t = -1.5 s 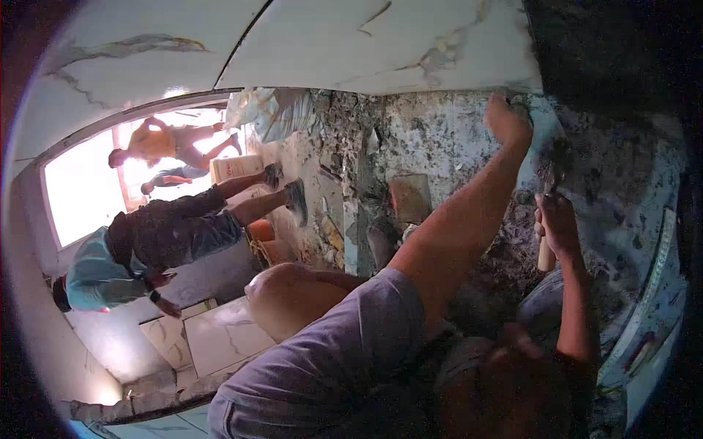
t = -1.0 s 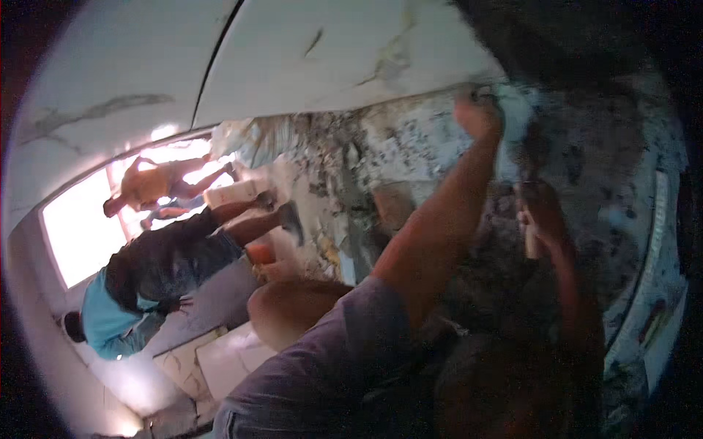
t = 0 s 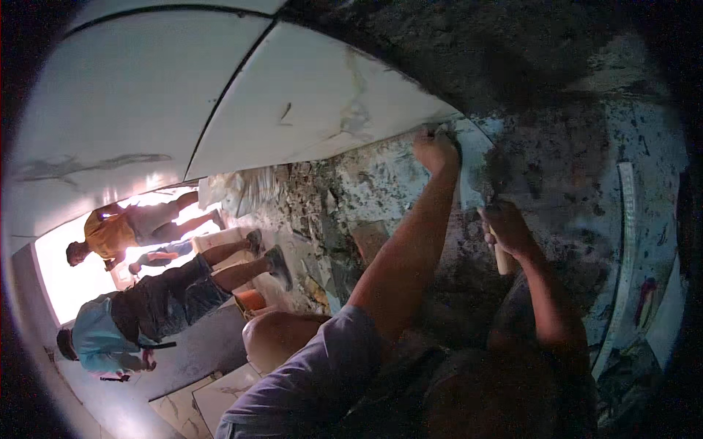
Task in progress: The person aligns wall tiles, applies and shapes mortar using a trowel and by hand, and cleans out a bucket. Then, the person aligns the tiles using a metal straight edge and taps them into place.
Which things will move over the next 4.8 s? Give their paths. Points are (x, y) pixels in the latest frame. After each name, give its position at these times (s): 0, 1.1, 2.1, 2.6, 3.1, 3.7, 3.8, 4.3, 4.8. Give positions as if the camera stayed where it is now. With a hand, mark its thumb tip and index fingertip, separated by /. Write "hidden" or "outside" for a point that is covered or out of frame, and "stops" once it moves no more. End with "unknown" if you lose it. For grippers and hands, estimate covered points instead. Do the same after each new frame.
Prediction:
wooden-handled trowel: (490, 200) (490, 197) (493, 198) (512, 218) (511, 224) (511, 224) (512, 226) (536, 216) (613, 100)
left hand: (441, 132)/(437, 125) (439, 130)/(429, 132) (443, 128)/(438, 131) (432, 134)/(423, 136) (241, 173)/(240, 171) (186, 171)/(189, 170) (198, 162)/(192, 168) (210, 157)/(190, 185) (199, 140)/(179, 170)
right hand: (481, 209)/(487, 224) (479, 213)/(481, 219) (482, 214)/(482, 214) (510, 239)/(510, 246) (403, 86)/(399, 47) (482, 157)/(519, 134) (503, 215)/(542, 194) (535, 224)/(553, 212) (628, 85)/(591, 64)

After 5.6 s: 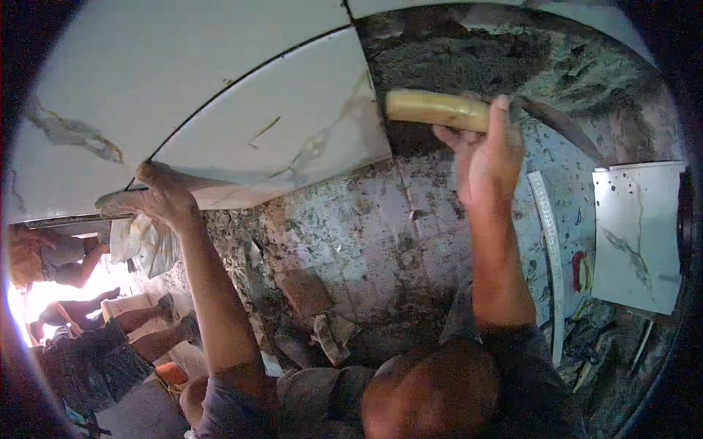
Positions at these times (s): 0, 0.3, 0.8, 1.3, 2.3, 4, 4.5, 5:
wooden-handled trowel: (505, 112) (514, 113) (504, 129) (476, 133) (478, 133) (479, 154) (498, 201) (415, 262)
left hand: (145, 166)/(105, 193) (148, 166)/(110, 196) (142, 167)/(104, 201) (139, 172)/(114, 198) (144, 162)/(101, 204) (153, 160)/(110, 203) (289, 185)/(272, 145) (151, 222)/(119, 208)
right hand: (503, 99)/(478, 99) (511, 102)/(490, 104) (500, 118)/(485, 118) (464, 120)/(451, 130) (469, 123)/(465, 133) (454, 153)/(460, 142) (493, 198)/(498, 193) (411, 283)/(421, 270)

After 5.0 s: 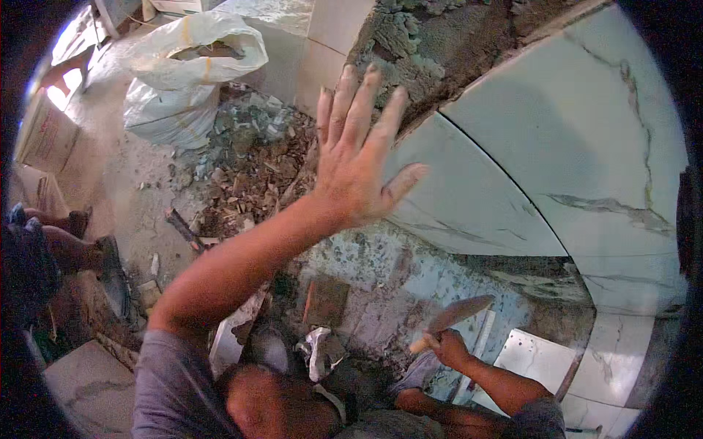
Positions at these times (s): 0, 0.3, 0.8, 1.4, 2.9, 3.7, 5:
wooden-handled trowel: (445, 327) (426, 318) (423, 317) (437, 299) (234, 121) (208, 118) (471, 331)
left hand: (424, 170)/(409, 98) (447, 162)/(431, 108) (463, 149)/(459, 92) (398, 158)/(389, 126) (349, 196)/(345, 170) (353, 193)/(348, 179) (409, 92)/(404, 69)
right hand: (427, 338)/(431, 333) (403, 331)/(406, 323) (399, 325)/(401, 321) (409, 309)/(415, 305) (295, 131)/(301, 124) (290, 140)/(299, 137) (462, 316)/(469, 316)

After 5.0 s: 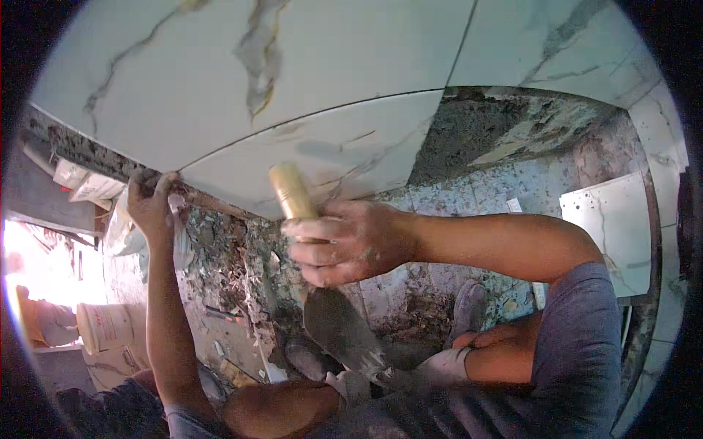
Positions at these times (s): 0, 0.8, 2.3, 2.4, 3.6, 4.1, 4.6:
wooden-handled trowel: (324, 280) (453, 226) (409, 244) (407, 240) (410, 268) stops
left hand: (170, 174)/(157, 170) (166, 178)/(155, 172) (152, 186)/(143, 187) (151, 188)/(143, 192) (275, 179)/(252, 156) (230, 191)/(208, 173) (178, 211)/(166, 196)
right hand: (323, 267)/(316, 266) (439, 213)/(443, 214) (410, 239)/(408, 235) (410, 236)/(407, 232) (391, 249)/(386, 231) (366, 206)/(350, 186) (237, 240)/(225, 221)

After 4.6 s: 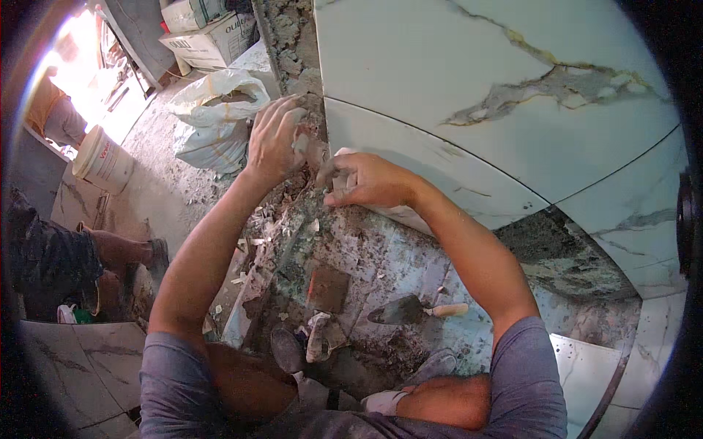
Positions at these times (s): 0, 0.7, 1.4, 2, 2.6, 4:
left hand: (299, 127)/(303, 107) (301, 133)/(299, 110) (309, 133)/(307, 114) (295, 136)/(298, 116) (303, 137)/(302, 116) (307, 151)/(311, 130)
right hand: (333, 192)/(331, 169) (404, 255)/(403, 247) (365, 244)/(367, 232) (390, 255)/(389, 245) (389, 251)/(390, 240) (370, 239)/(372, 231)

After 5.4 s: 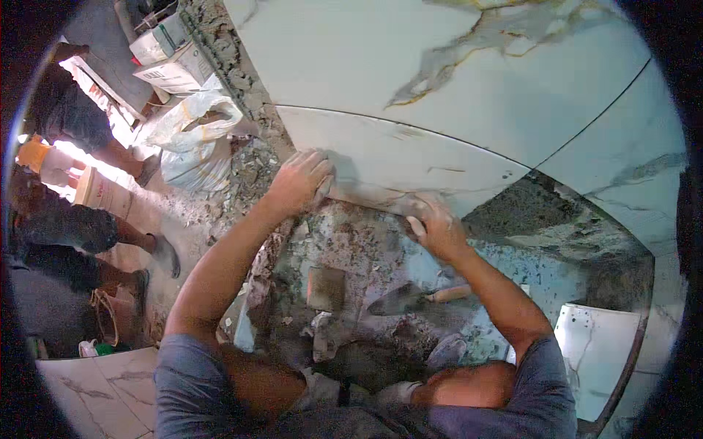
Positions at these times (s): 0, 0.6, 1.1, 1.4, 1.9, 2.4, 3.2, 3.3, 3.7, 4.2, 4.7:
wooden-handled trowel: (417, 297) (417, 297) (417, 297) (417, 297) (417, 297) (417, 297) (417, 297) (417, 297) (417, 293) (453, 283) (459, 273)
left hand: (327, 185)/(332, 165) (329, 202)/(334, 186) (330, 196)/(337, 179) (344, 201)/(351, 183) (340, 203)/(349, 186) (336, 202)/(341, 191) (328, 220)/(338, 199) (319, 221)/(331, 202) (307, 226)/(322, 209) (319, 233)/(336, 209) (311, 233)/(324, 210)
right hand: (410, 223)/(413, 206) (396, 185)/(403, 146) (486, 204)/(540, 186) (491, 184)/(543, 170) (481, 243)/(496, 230) (442, 284)/(448, 268) (435, 241)/(444, 232) (428, 255)/(439, 241) (420, 306)/(426, 295) (444, 296)/(443, 294) (446, 282)/(447, 282)

